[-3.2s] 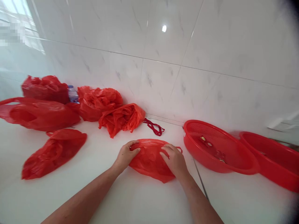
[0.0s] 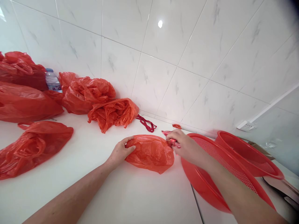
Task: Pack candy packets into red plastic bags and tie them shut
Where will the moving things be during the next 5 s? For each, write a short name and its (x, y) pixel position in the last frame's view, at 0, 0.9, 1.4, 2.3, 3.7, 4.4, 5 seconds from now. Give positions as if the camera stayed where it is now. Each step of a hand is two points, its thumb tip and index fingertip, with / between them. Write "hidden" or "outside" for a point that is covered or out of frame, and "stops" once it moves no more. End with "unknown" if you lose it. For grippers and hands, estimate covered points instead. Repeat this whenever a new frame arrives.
red plastic bag: (149, 154) (149, 151) (153, 144) (156, 154) (148, 167) (144, 168) (146, 169)
bunch of red candy packets: (172, 141) (149, 151) hidden hidden hidden hidden hidden
left hand: (136, 145)/(135, 138) (136, 147)/(134, 134) (122, 130)/(123, 116) (140, 151)/(136, 132) (149, 155)/(143, 135) (138, 140)/(137, 138) (144, 148)/(148, 148)
right hand: (176, 146)/(170, 146) (175, 145)/(177, 142) (187, 127)/(186, 129) (177, 147)/(179, 134) (148, 138)/(147, 146) (146, 145)/(139, 145) (147, 148)/(143, 141)

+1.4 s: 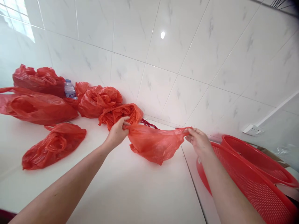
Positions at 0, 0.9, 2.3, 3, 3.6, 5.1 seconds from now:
red plastic bag: (156, 144) (159, 153) (152, 165) (148, 166) (150, 167) hidden
left hand: (129, 131)/(130, 118) (144, 148)/(141, 133) (152, 154)/(147, 136) (142, 140)/(142, 138) (148, 147)/(152, 147) unknown
right hand: (187, 129)/(187, 131) (178, 147)/(180, 136) (151, 138)/(151, 146) (150, 144)/(143, 145) (151, 148)/(147, 142) (160, 145)/(157, 146)

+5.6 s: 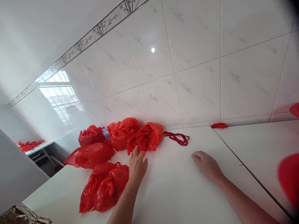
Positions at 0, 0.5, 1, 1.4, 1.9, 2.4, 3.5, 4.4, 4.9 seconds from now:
red plastic bag: hidden (155, 138) (177, 152) (182, 155) (175, 160) (178, 163) (180, 162) (191, 174) (189, 175)
left hand: (144, 160)/(145, 155) (167, 168)/(171, 157) (181, 167)/(180, 155) (163, 159)/(165, 161) (152, 154)/(153, 155) (156, 156)/(156, 161) (181, 170)/(185, 174) (173, 174)/(179, 164) (166, 164)/(164, 157)
right hand: (195, 158)/(193, 160) (185, 155)/(182, 155) (189, 153)/(191, 159) (198, 148)/(195, 150) (196, 156)/(193, 154) (202, 150)/(203, 137) (190, 169)/(191, 167) (198, 183)/(194, 158) (191, 165)/(194, 155)

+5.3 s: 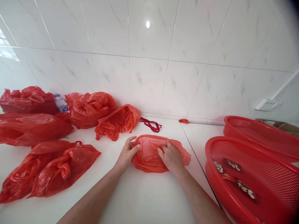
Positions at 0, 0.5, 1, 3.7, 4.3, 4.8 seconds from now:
bunch of dark red candy packets: (234, 175) (234, 175) (234, 175) (222, 171) (228, 165) (226, 163)
right hand: (161, 148)/(161, 149) (163, 152)/(158, 152) (159, 151)/(158, 146) (224, 178)/(213, 163) (237, 172)/(231, 164) (236, 172)/(222, 157)

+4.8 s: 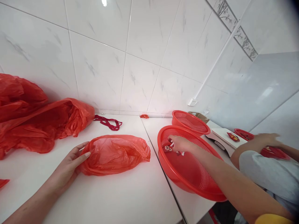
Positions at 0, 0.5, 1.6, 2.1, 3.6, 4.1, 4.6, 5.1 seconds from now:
red plastic bag: (115, 155) (116, 155) (110, 148) (116, 141) (115, 153) (111, 149) (107, 151) (111, 156)
bunch of dark red candy packets: (171, 147) (171, 147) (110, 149) (110, 143) hidden hidden hidden hidden
left hand: (90, 153)/(90, 143) (88, 152)/(89, 143) (84, 158)/(84, 143) (85, 134)/(84, 127) (109, 156)/(110, 140) (94, 136)/(97, 136) (102, 136)/(98, 142) (110, 141)/(106, 131)
right hand: (176, 152)/(168, 143) (174, 146)/(169, 142) (131, 142)/(133, 129) (142, 129)/(139, 132) (128, 140)/(129, 128) (130, 124)/(130, 134) (108, 135)/(106, 131) (111, 136)/(114, 141)

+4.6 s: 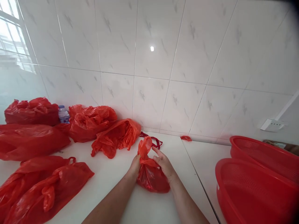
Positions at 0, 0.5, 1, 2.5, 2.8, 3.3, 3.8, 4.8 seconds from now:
red plastic bag: (152, 172) (155, 179) (154, 179) (156, 173) (156, 165) stops
left hand: (148, 154)/(145, 159) (156, 162)/(152, 150) (149, 156)/(152, 166) (143, 155)/(142, 157) (135, 151)/(134, 155) (136, 151)/(134, 154) (136, 151)/(134, 155) (146, 157)/(139, 145)
right hand: (155, 156)/(152, 150) (156, 156)/(159, 162) (161, 156)/(153, 162) (171, 157)/(170, 155) (177, 159)/(175, 156) (176, 159)/(174, 156) (176, 160)/(173, 156) (169, 158)/(167, 153)

